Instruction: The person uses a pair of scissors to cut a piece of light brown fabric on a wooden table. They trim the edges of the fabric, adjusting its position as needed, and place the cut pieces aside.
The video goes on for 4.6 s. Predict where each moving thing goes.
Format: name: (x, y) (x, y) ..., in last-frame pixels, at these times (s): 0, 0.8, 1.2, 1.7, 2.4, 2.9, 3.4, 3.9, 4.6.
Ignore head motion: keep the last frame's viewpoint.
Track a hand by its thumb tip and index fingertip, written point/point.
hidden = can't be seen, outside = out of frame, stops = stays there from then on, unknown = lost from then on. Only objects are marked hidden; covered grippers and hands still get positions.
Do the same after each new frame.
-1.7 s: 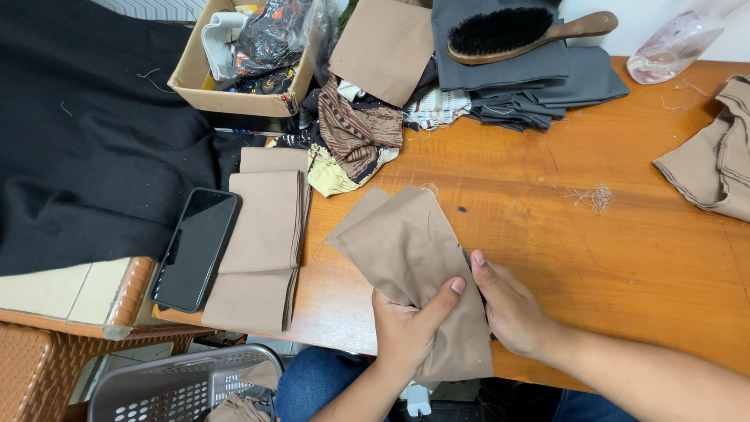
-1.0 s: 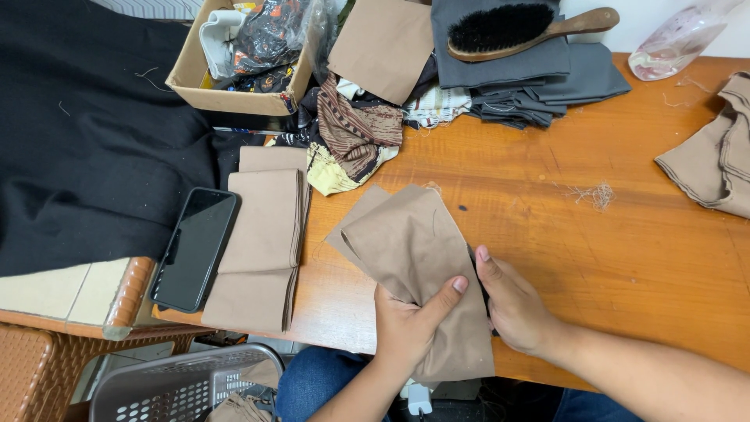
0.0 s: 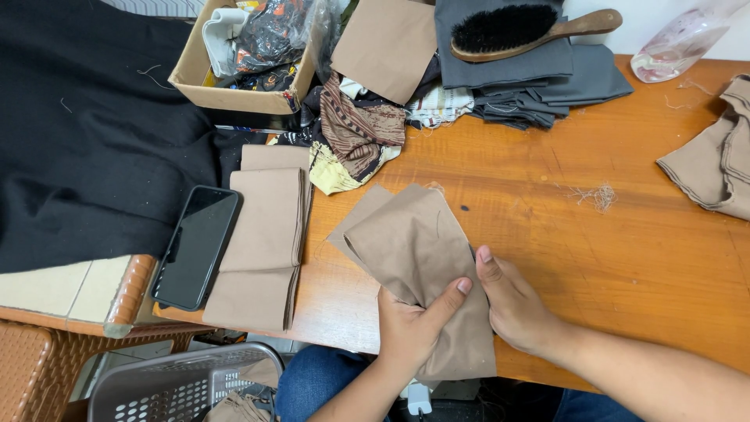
light brown fabric strip: (429, 267) (440, 274) (478, 227) (512, 216) (519, 195) (523, 191) (506, 196) (522, 198) (532, 195)
black thread snips: (479, 272) (492, 251) (530, 204) (571, 175) (569, 181) (576, 186) (569, 187) (582, 183) (566, 204)
left hand: (465, 280)/(459, 258) (413, 281)/(429, 242) (457, 162)/(458, 146) (464, 154)/(469, 144) (495, 116)/(494, 106) (499, 106)/(531, 105) (509, 126)/(506, 117) (556, 159)/(525, 110) (565, 163)/(526, 126)
right hand: (483, 246)/(430, 271) (456, 270)/(444, 242) (491, 223)/(489, 186) (533, 193)/(531, 172) (536, 198)/(531, 181) (538, 182)/(523, 165) (532, 187)/(535, 178) (558, 165)/(551, 168) (577, 169)/(532, 166)

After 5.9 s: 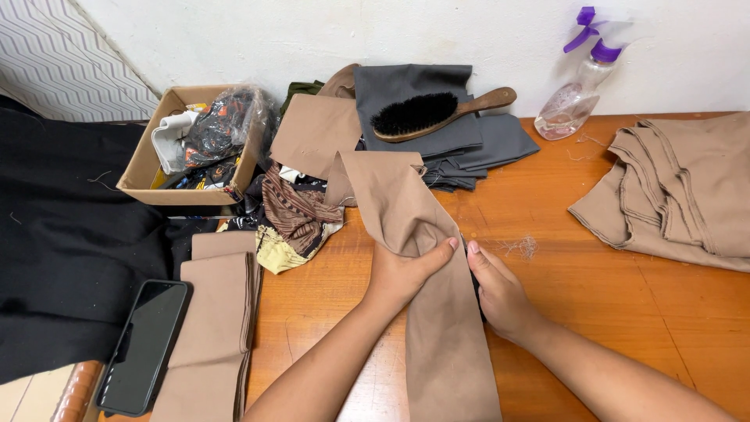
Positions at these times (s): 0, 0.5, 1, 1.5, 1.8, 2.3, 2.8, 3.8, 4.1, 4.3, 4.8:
black thread snips: (475, 281) (475, 282) (473, 281) (473, 282) (472, 282) (470, 283) (467, 284) (468, 284) (479, 279) (476, 259) (473, 259)
left hand: (460, 244)/(431, 214) (458, 245)/(430, 214) (458, 247)/(429, 219) (461, 245)/(431, 219) (463, 244)/(431, 219) (454, 244)/(427, 225) (459, 243)/(429, 220) (457, 242)/(427, 214) (455, 241)/(431, 206) (420, 230)/(422, 195) (446, 224)/(440, 200)
right hand: (476, 245)/(445, 259) (472, 243)/(439, 254) (476, 244)/(444, 255) (475, 243)/(439, 254) (473, 246)/(440, 254) (470, 246)/(435, 257) (470, 249)/(435, 267) (473, 249)/(436, 263) (471, 244)/(440, 244) (448, 252)/(439, 252) (444, 252)/(441, 254)

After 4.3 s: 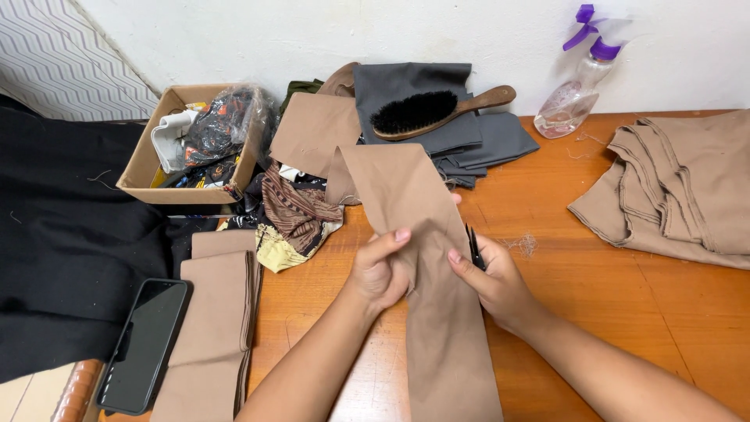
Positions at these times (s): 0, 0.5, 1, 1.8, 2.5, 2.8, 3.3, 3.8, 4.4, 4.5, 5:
black thread snips: (476, 257) (473, 256) (474, 257) (475, 275) (472, 285) (471, 285) (473, 283) stops
left hand: (420, 227)/(422, 193) (446, 221)/(440, 198) (455, 239)/(427, 199) (451, 229)/(425, 197) (449, 236)/(424, 207) (455, 237)/(427, 203) (464, 251)/(421, 207) (465, 248)/(426, 206) (464, 253)/(432, 212) (461, 254)/(432, 213) (459, 247)/(427, 212)
right hand: (448, 249)/(439, 250) (443, 250)/(440, 252) (440, 245)/(435, 247) (471, 237)/(460, 270) (462, 243)/(434, 262) (464, 245)/(434, 264) (468, 244)/(443, 264) (468, 246)/(437, 267) (466, 243)/(437, 260) (469, 243)/(438, 261) (472, 238)/(438, 257)

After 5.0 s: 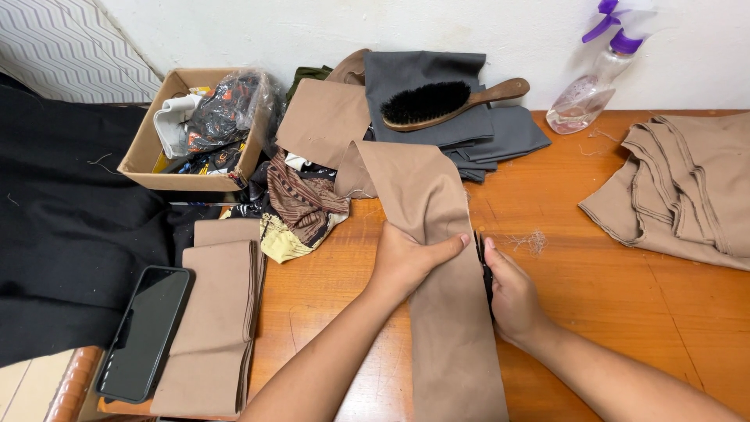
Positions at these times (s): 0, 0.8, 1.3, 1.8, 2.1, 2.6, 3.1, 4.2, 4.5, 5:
right hand: (484, 233)/(449, 251) (482, 239)/(449, 261) (484, 234)/(450, 258) (484, 233)/(446, 258) (483, 233)/(446, 257) (484, 234)/(447, 257) (484, 231)/(447, 260) (489, 233)/(457, 256) (492, 229)/(460, 258) (495, 229)/(461, 261)

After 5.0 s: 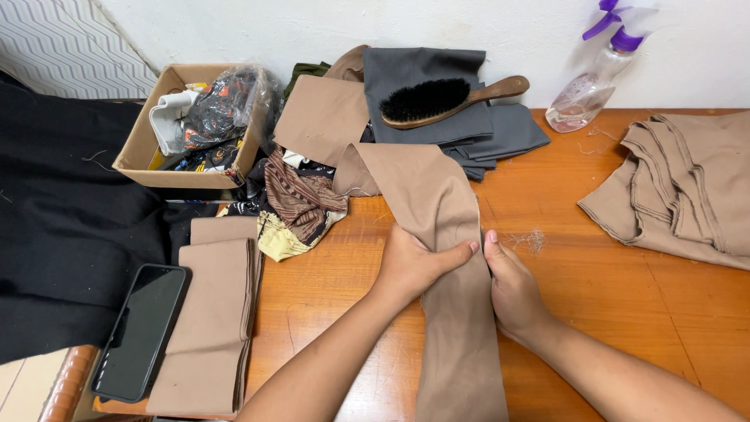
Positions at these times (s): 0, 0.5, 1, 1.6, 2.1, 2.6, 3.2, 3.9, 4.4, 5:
right hand: (494, 227)/(460, 260) (492, 226)/(457, 253) (492, 219)/(456, 248) (495, 223)/(460, 248) (495, 223)/(460, 251) (498, 224)/(465, 253) (497, 221)/(463, 254) (499, 224)/(464, 250) (496, 219)/(458, 249) (499, 220)/(456, 244)

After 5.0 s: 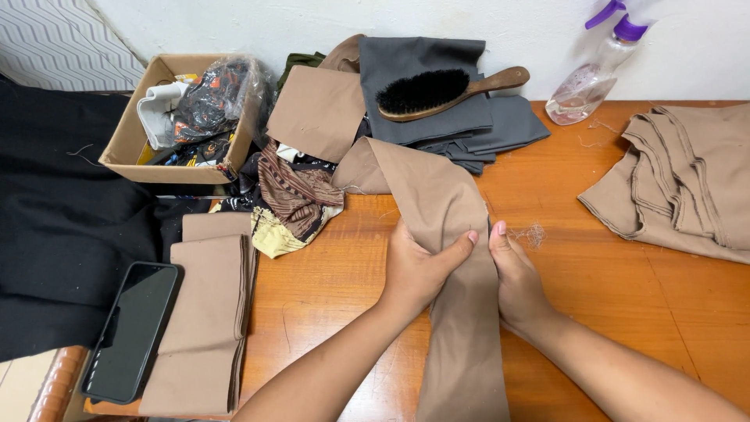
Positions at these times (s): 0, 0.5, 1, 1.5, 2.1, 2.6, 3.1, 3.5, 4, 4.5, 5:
light brown fabric strip: (464, 274) (460, 274) (437, 264) (434, 280) (445, 272) (450, 276) (464, 278) stops
black thread snips: (492, 258) (496, 248) (484, 227) (482, 254) (491, 256) (489, 250) (499, 272) stops
left hand: (479, 240)/(447, 209) (468, 228)/(447, 203) (407, 188)/(404, 149) (401, 188)/(410, 176) (447, 240)/(444, 202) (446, 210)/(442, 197) (482, 240)/(457, 209) (469, 249)/(447, 228) (469, 248)/(448, 224) stops
right hand: (500, 216)/(456, 241) (469, 235)/(457, 236) (450, 227)/(454, 225) (454, 266)/(460, 264) (461, 260)/(454, 252) (464, 253)/(465, 255) (501, 238)/(470, 225) (500, 237)/(456, 236) (494, 238)/(474, 268) stops

